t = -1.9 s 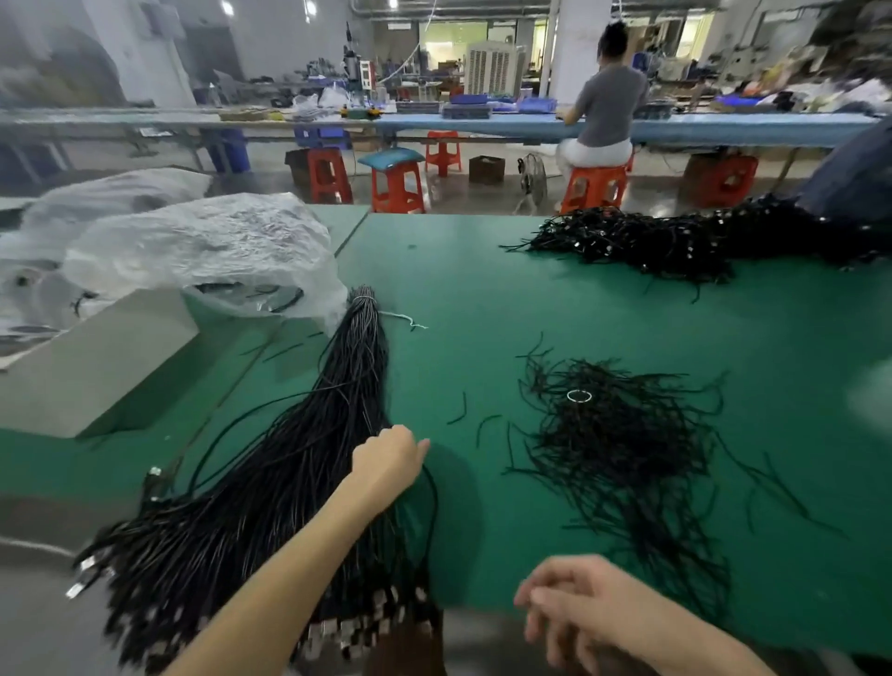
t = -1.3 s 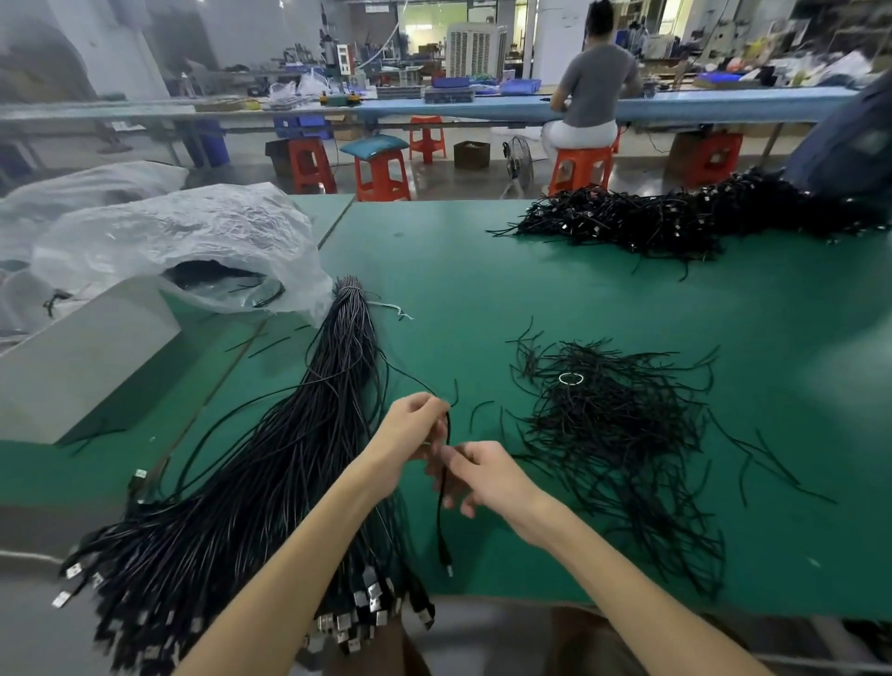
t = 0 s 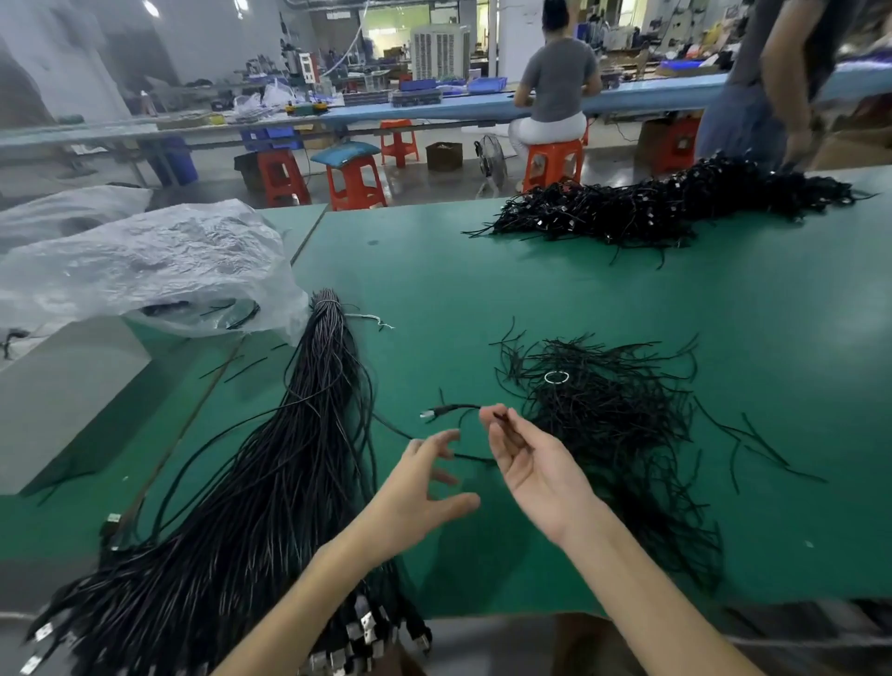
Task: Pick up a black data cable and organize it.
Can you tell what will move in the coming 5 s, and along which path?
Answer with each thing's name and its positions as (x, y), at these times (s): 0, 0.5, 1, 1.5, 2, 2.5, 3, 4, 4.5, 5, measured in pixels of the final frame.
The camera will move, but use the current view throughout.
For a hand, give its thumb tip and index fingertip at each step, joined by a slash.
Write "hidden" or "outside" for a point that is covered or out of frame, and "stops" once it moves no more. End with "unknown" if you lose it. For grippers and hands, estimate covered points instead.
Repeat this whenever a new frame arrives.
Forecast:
black USB data cable: (477, 457) (443, 469) (459, 477) (417, 467) (433, 498) (391, 467) (442, 489) (398, 480) (438, 511) (434, 506)
left hand: (479, 491)/(460, 433) (414, 403)/(466, 428) (505, 563)/(475, 614) (374, 424)/(436, 424) (450, 487)/(467, 548) (362, 416)/(394, 406) (457, 477)/(465, 556) (404, 422)/(415, 471) (455, 454)/(470, 500) (444, 513)/(465, 511)
right hand: (505, 412)/(491, 412) (461, 474)/(456, 473) (462, 445)/(455, 454) (446, 433)/(435, 454) (459, 433)/(475, 462) (449, 453)/(458, 486) (496, 408)/(500, 444) (477, 504)/(486, 477) (427, 536)/(410, 475) (428, 531)/(422, 511)

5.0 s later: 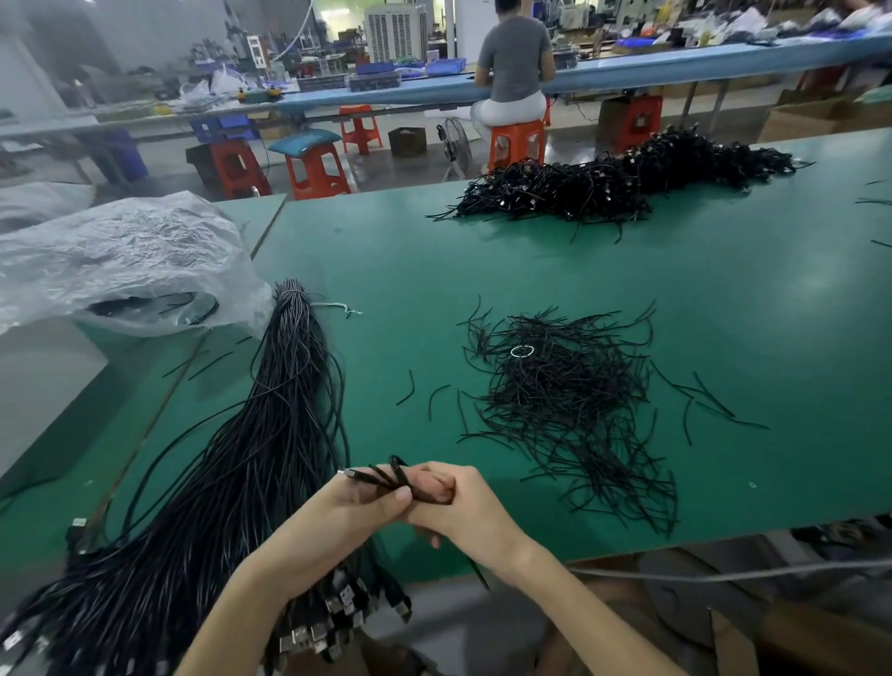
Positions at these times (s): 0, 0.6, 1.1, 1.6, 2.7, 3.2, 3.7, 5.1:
black USB data cable: (404, 482) (438, 496) (424, 499) (440, 479) (428, 487) (444, 492) (443, 491) (409, 410)
left hand: (413, 488)/(435, 484) (444, 513)/(452, 531) (438, 510)/(446, 530) (458, 481)/(470, 493) (446, 499)/(437, 483) (439, 485)/(439, 496) (439, 466)/(424, 502) (398, 413)/(411, 448)
right hand: (400, 507)/(394, 489) (422, 534)/(436, 512) (426, 523)/(428, 505) (446, 499)/(440, 482) (454, 499)/(456, 499) (447, 500)/(457, 504) (463, 491)/(452, 485) (547, 397)/(550, 396)

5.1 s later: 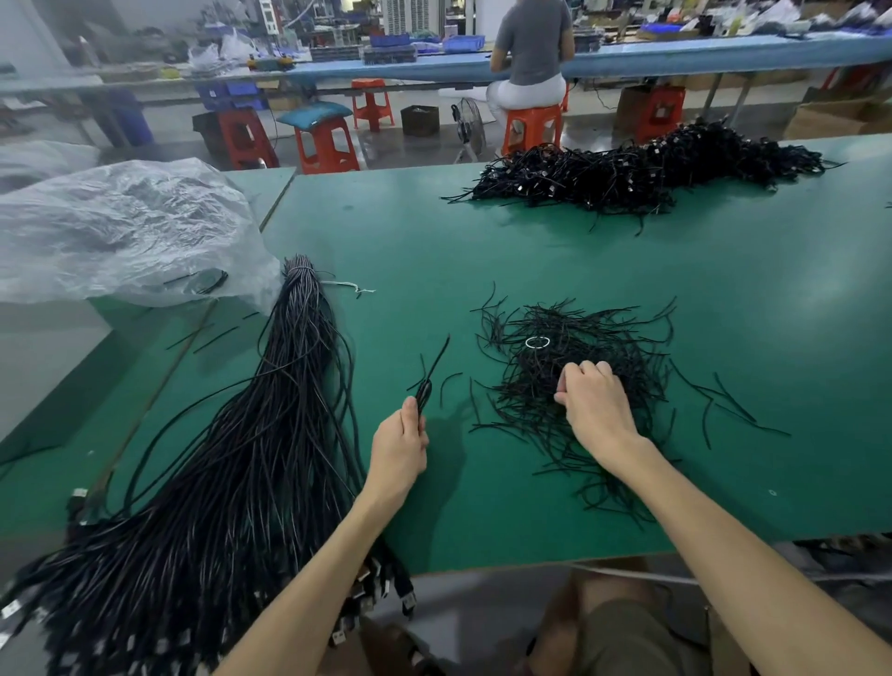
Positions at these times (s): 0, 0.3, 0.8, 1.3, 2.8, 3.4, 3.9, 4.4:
black USB data cable: (422, 396) (423, 396) (427, 396) (436, 401) (436, 415) (435, 411) (435, 413) (437, 422)
black twist tie: hidden hidden (453, 399) (443, 421) (430, 428) (428, 424) (432, 423) (442, 422)
left hand: (411, 399)/(423, 435) (410, 399)/(418, 434) (414, 399)/(421, 438) (422, 396)/(424, 440) (418, 414)/(414, 439) (419, 409)/(414, 442) (422, 407)/(420, 440) (413, 409)/(434, 419)
right hand: (563, 390)/(566, 389) (560, 369)/(566, 372) (453, 405)/(457, 410) (446, 424)/(447, 434) (428, 435)/(432, 431) (428, 425)/(436, 427) (432, 422)/(446, 430) (454, 414)/(468, 427)

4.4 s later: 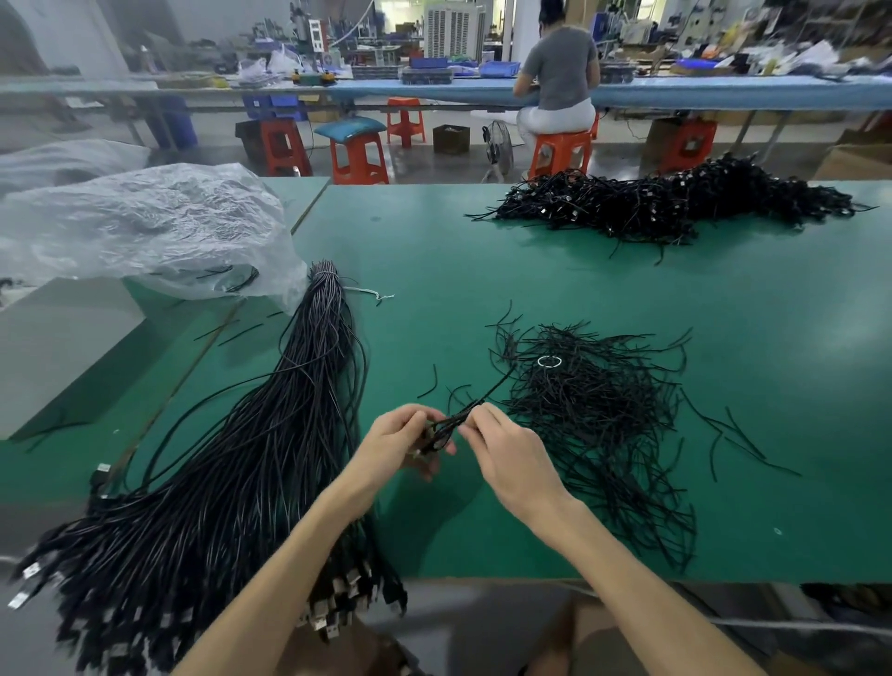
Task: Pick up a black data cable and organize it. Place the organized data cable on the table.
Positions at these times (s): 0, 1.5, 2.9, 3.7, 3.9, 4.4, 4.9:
black USB data cable: (445, 429) (430, 463) (421, 473) (454, 451) (481, 447) (703, 419) (715, 426)
black twist tie: (449, 429) (437, 454) (434, 466) (455, 453) (488, 445) hidden hidden
left hand: (422, 415)/(442, 426) (442, 422)/(407, 458) (432, 446)/(424, 482) (461, 438)/(456, 452) (449, 437)/(446, 447) (326, 428)/(302, 431) (330, 396)/(317, 411)
right hand: (462, 423)/(474, 436) (456, 444)/(464, 456) (463, 468)/(458, 471) (452, 454)/(460, 449) (475, 458)/(479, 454) (693, 427)/(705, 424) (698, 435)/(724, 424)

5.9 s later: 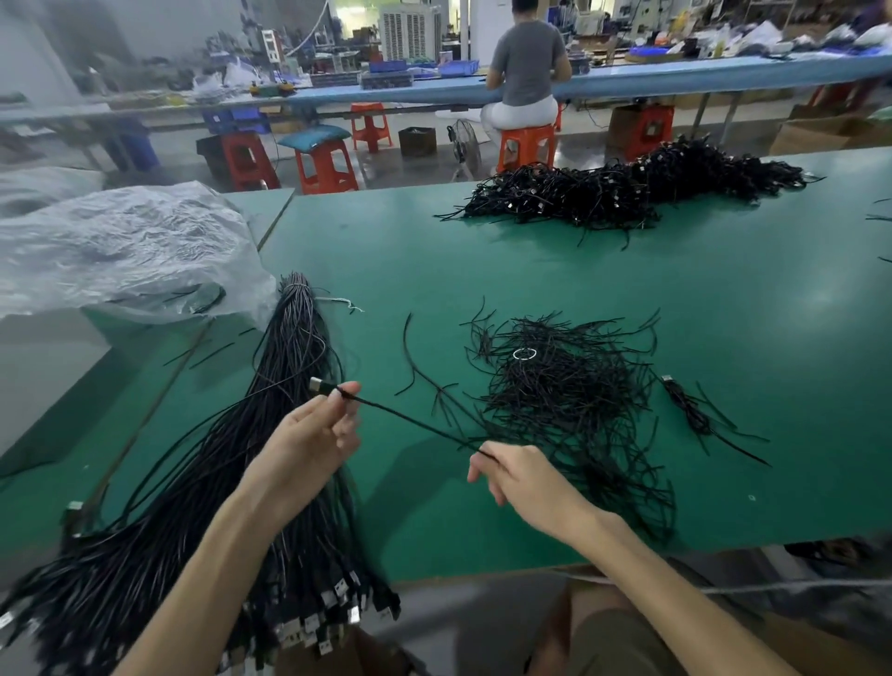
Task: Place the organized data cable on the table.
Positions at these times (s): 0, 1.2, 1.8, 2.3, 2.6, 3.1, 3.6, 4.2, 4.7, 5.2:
black USB data cable: (432, 428) (412, 448) (432, 456) (411, 437) (387, 419) (357, 435) (417, 467) (374, 451) (381, 462) (405, 447)
left hand: (343, 398)/(360, 393) (393, 411)/(440, 414) (430, 461)/(411, 522) (423, 442)/(395, 478) (381, 416)/(396, 422) (325, 388)/(342, 405) (418, 474)/(405, 537) (364, 410)/(411, 417) (374, 411)/(396, 453) (398, 437)/(414, 466)
right hand: (474, 453)/(475, 481) (412, 421)/(418, 470) (396, 436)/(439, 484) (390, 408)/(435, 444) (401, 400)/(414, 453) (379, 432)/(416, 475) (432, 406)/(468, 455) (388, 450)/(389, 473) (386, 482)/(384, 437) (400, 484)/(397, 455)

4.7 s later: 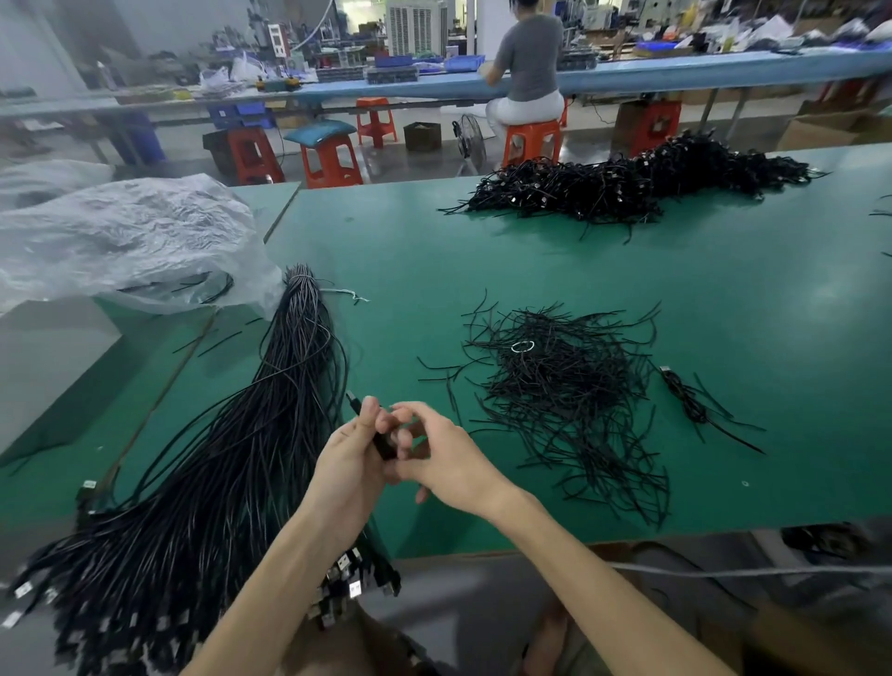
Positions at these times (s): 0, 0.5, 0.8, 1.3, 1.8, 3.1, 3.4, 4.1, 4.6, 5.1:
black USB data cable: (383, 443) (406, 429) (415, 435) (421, 459) (425, 433) (414, 422) (420, 426) (423, 444) (420, 444) (415, 457)
black twist tie: hidden hidden hidden hidden hidden (420, 429) (417, 439) (416, 454) (425, 452) (420, 446)
left hand: (377, 394)/(397, 434) (400, 419)/(415, 447) (410, 430)/(424, 447) (415, 453)/(402, 448) (414, 434)/(401, 461) (404, 425)/(405, 455) (408, 427)/(411, 458) (422, 434)/(415, 467) (414, 435)/(413, 465) (406, 435)/(422, 440)
right hand: (388, 463)/(386, 420) (402, 464)/(398, 437) (410, 464)/(416, 450) (424, 460)/(420, 459) (441, 444)/(435, 404) (419, 429)/(431, 426) (416, 443)/(429, 442) (411, 460)/(414, 444) (428, 453)/(447, 466) (433, 436)/(447, 447)

